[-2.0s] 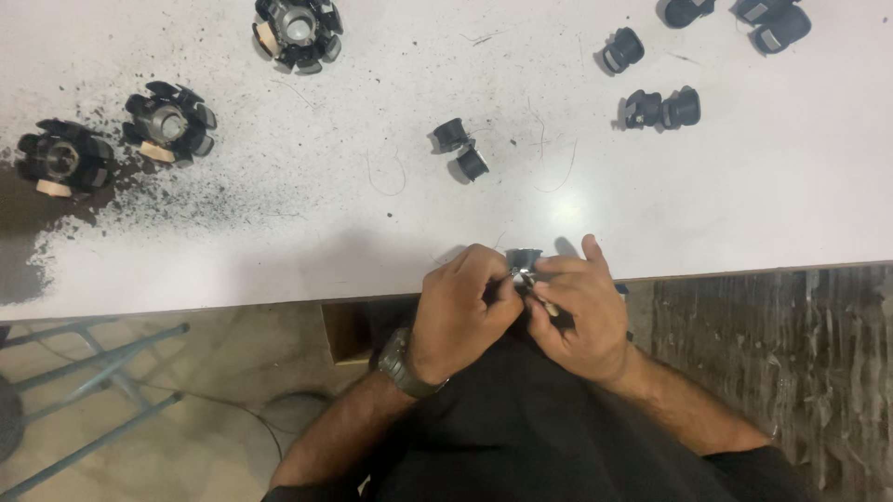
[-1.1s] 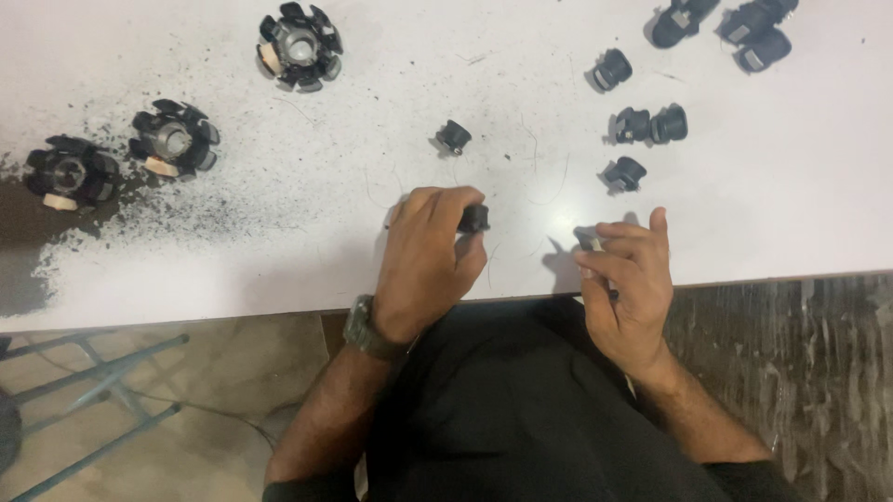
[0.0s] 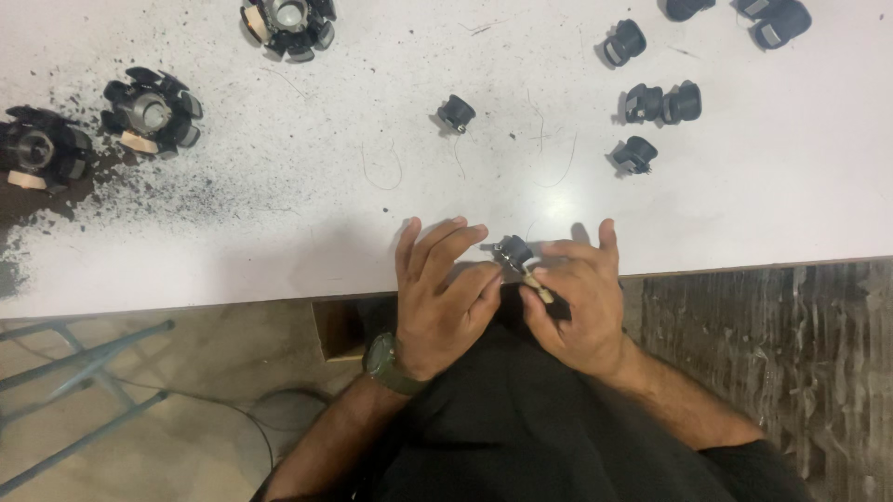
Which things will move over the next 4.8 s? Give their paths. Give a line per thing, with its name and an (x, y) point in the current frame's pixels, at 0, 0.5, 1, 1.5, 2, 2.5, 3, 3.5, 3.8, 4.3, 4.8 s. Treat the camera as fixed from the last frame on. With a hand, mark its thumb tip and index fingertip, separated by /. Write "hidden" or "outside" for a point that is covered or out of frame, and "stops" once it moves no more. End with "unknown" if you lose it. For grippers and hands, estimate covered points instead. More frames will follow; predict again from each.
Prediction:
small knife with taped handle: (536, 286) (528, 278) (525, 283) (537, 269) (538, 228) (538, 235) (537, 238) (537, 235) (542, 238) (587, 254) (547, 302)
left hand: (495, 274)/(490, 272) (506, 272)/(506, 272) (496, 270)/(495, 264) (490, 274)/(483, 255) (486, 264)/(482, 262) (469, 253)/(465, 243) (501, 262)/(498, 255) (490, 269)/(486, 261) (491, 273)/(488, 265) (503, 271)/(498, 257) (506, 270)/(505, 260)
right hand: (527, 288)/(538, 274) (529, 286)/(535, 280) (526, 287)/(528, 286) (534, 282)/(529, 271) (515, 267)/(526, 238) (515, 279)/(522, 248) (517, 281)/(524, 247) (516, 281)/(520, 250) (523, 282)/(531, 254) (566, 273)/(567, 263) (535, 297)/(545, 286)

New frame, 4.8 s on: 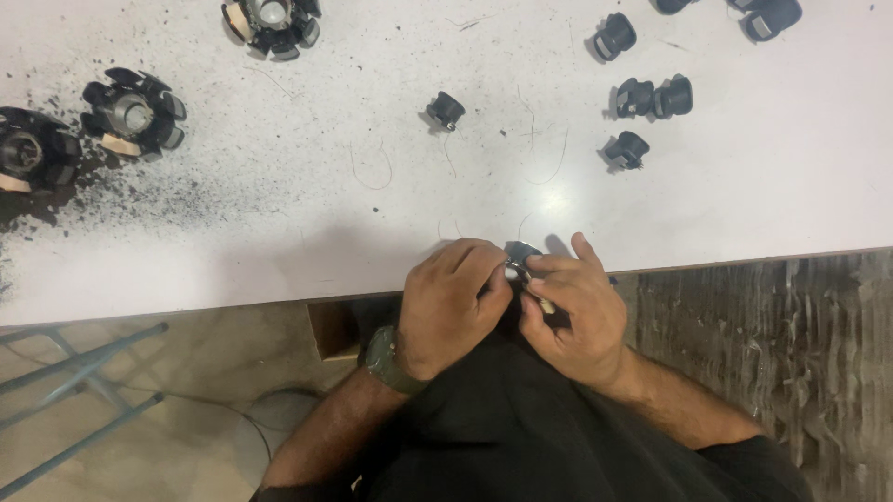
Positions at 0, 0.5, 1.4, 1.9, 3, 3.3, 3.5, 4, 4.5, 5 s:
small knife with taped handle: (541, 300) (540, 300) (596, 208) (533, 213) (537, 284) (537, 286) (532, 281) (525, 274) (539, 224) (534, 227)
small black coil bobbin: (520, 258) (521, 256) (598, 139) stops
small black coil bobbin: (446, 109) (446, 109) (436, 101) (512, 245) stops
left hand: (499, 268)/(498, 258) (501, 270)/(498, 269) (432, 122)/(460, 74) (492, 262)/(510, 226) (503, 272)/(505, 267) (504, 263)/(501, 258) (501, 265)/(497, 259) (494, 269)/(492, 262) (498, 260)/(497, 250) (498, 266)/(500, 256)
right hand: (529, 294)/(538, 283) (530, 295)/(536, 286) (603, 231)/(600, 225) (514, 266)/(521, 228) (532, 281)/(536, 277) (529, 286)/(534, 279) (532, 286)/(536, 281) (528, 277)/(527, 274) (518, 266)/(525, 235) (517, 272)/(526, 241)

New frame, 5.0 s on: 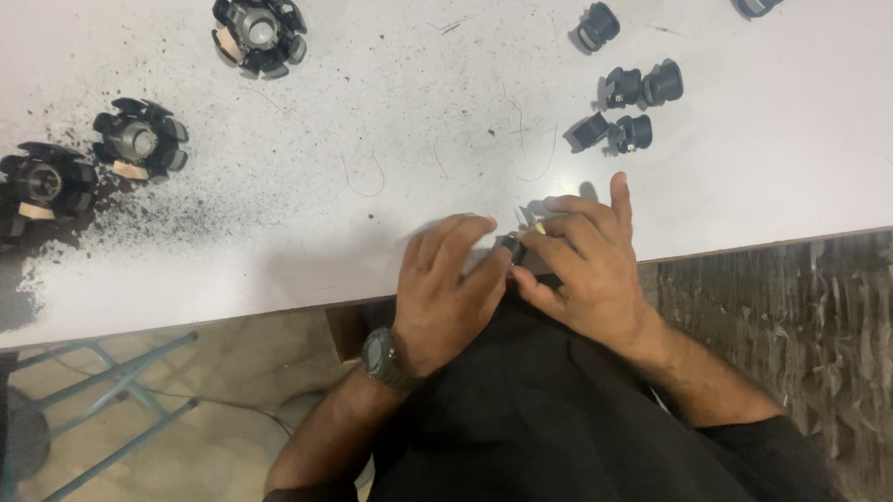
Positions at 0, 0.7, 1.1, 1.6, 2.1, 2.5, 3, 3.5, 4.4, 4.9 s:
small knife with taped handle: (533, 223) (556, 261) (533, 281) (529, 283) (582, 230) outside (398, 367) (603, 222) (510, 248) (504, 244)
small black coil bobbin: (512, 248) (518, 251) (517, 254) (516, 255) (557, 195) hidden hidden hidden hidden hidden
round black stator core: (260, 33) (260, 33) (260, 33) (260, 33) (260, 33) (260, 33) (278, 24) (436, 211) (463, 237) (464, 237)
left hand: (497, 265)/(497, 255) (495, 264)/(487, 258) (499, 268)/(490, 267) (499, 270)/(488, 271) (495, 245)/(489, 238) (345, 268)/(339, 258) outside (480, 243)/(435, 143) (466, 237)/(458, 226) (478, 246)/(468, 230)
right hand: (519, 269)/(525, 238) (543, 278)/(540, 270) (533, 289)/(536, 277) (531, 295)/(533, 283) (579, 229)/(589, 206) outside (400, 363)/(407, 346) (597, 233)/(611, 225) (499, 246)/(501, 231) (497, 248)/(499, 232)

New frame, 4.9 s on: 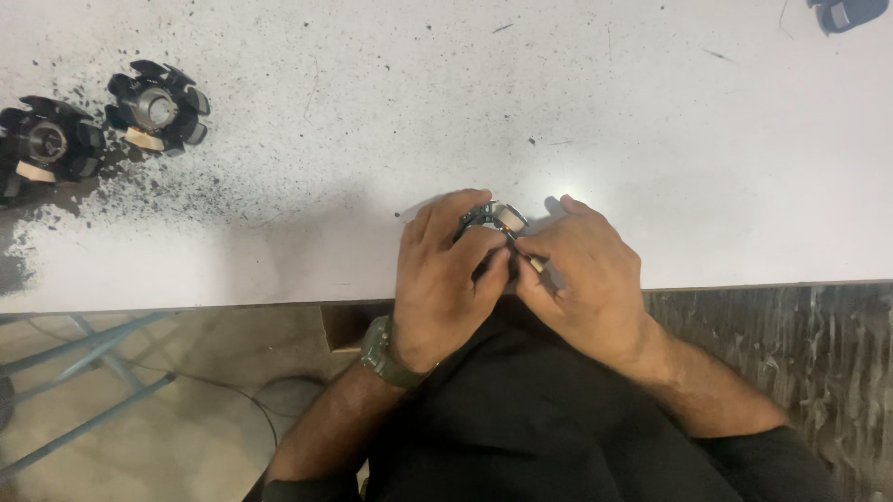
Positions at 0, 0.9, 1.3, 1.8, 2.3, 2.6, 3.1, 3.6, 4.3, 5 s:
small knife with taped handle: (529, 257) (532, 261) (535, 243) (503, 241) (543, 249) (543, 245) (543, 248) (542, 250) (533, 270) (525, 260)
round black stator core: (487, 244) (488, 242) (490, 244) (480, 251) (490, 250) (494, 254) (494, 255) (495, 256) (502, 261) (508, 260)
left hand: (500, 255)/(494, 238) (493, 239)/(484, 230) (489, 242)/(471, 202) (469, 239)/(455, 230) (466, 237)/(469, 225) (485, 258)/(486, 246) (476, 262)/(478, 245) (471, 253)/(474, 239) (484, 250)/(482, 237) (488, 272)/(487, 251)
right hand: (521, 259)/(526, 244) (525, 261)/(527, 247) (521, 238)/(528, 224) (508, 249)/(516, 236) (528, 244)/(537, 232) (527, 245)/(536, 231) (527, 245)/(538, 231) (524, 248)/(538, 233) (520, 269)/(529, 260) (524, 268)/(529, 258)

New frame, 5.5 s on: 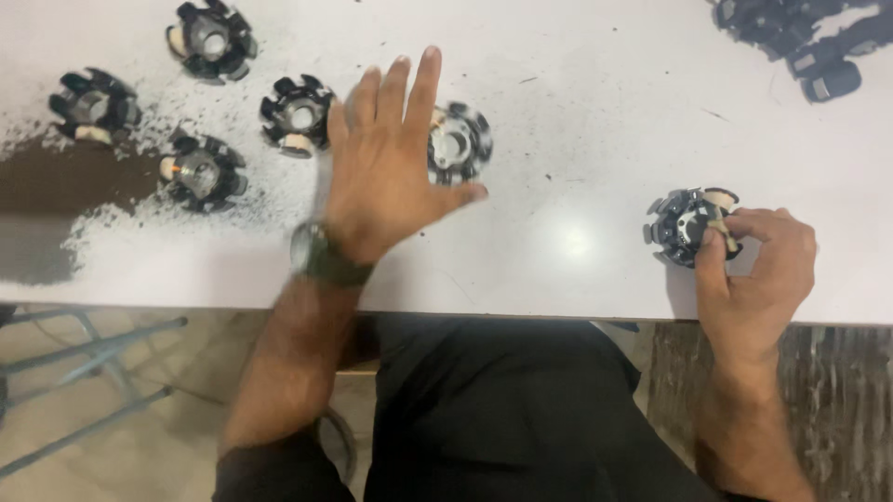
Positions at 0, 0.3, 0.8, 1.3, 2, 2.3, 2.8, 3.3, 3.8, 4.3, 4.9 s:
small knife with taped handle: (719, 227) (727, 233) (586, 289) (580, 282) (582, 287) (586, 286) (603, 282) (586, 267) (576, 282) stops
round black stator core: (692, 227) (704, 226) (737, 219) stops
round black stator core: (451, 144) (552, 243) (546, 255) (544, 258) (545, 261) (547, 262) (549, 263) (544, 264) (549, 272) (549, 274) (565, 280)
left hand: (472, 185)/(417, 59) (537, 294)/(533, 199) (545, 264)/(540, 243) (546, 273)/(547, 259) (548, 261)/(543, 249) (548, 259)/(546, 247) (541, 259)/(538, 229) (528, 265)/(536, 251) (534, 258)/(532, 250) (525, 269)/(527, 252) (549, 284)/(547, 273)
right hand: (713, 234)/(730, 230) (718, 235)/(736, 234) (580, 289)/(591, 283) (574, 282)/(581, 269) (570, 285)/(578, 272) (575, 281)/(583, 269) (588, 276)/(601, 264) (578, 267)/(586, 258) (566, 281)/(578, 273) stops

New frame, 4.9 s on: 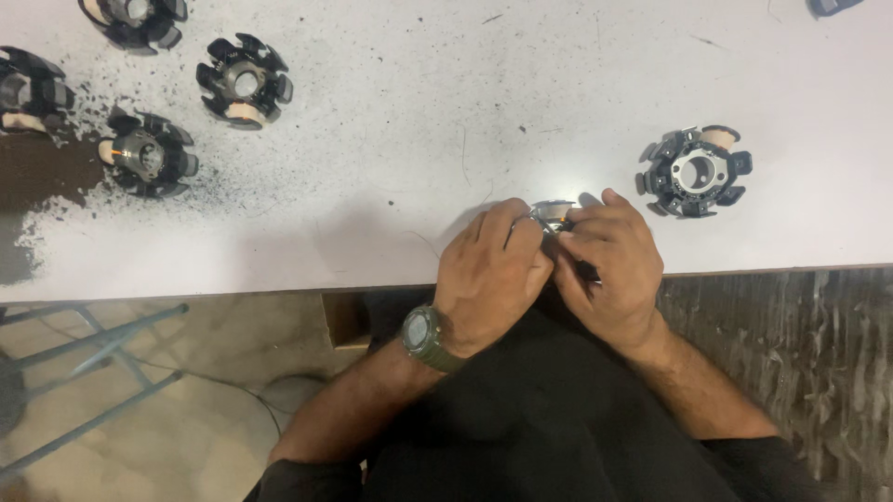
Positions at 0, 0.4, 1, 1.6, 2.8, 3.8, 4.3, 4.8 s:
small knife with taped handle: (561, 240) (596, 227) (715, 171) (544, 248) (550, 246) (528, 226) (594, 217) (551, 230)
round black stator core: (547, 241) (578, 235) (692, 183) stops
round black stator core: (244, 82) (244, 82) (392, 142) (494, 227) (497, 225) (500, 226) (501, 229) (494, 225)
left hand: (532, 246)/(528, 235) (505, 231)/(502, 211) (448, 173)/(375, 50) (501, 221)/(492, 207) (510, 226)/(500, 217) (499, 228)/(494, 219) (506, 216)/(507, 189) (479, 221)/(478, 214)
right hand: (552, 242)/(566, 236) (589, 231)/(597, 224) (714, 176)/(727, 178) (537, 250)/(546, 239) (536, 245)/(542, 229) (536, 239)/(532, 225) (590, 224)/(608, 215) (537, 229)/(546, 214)

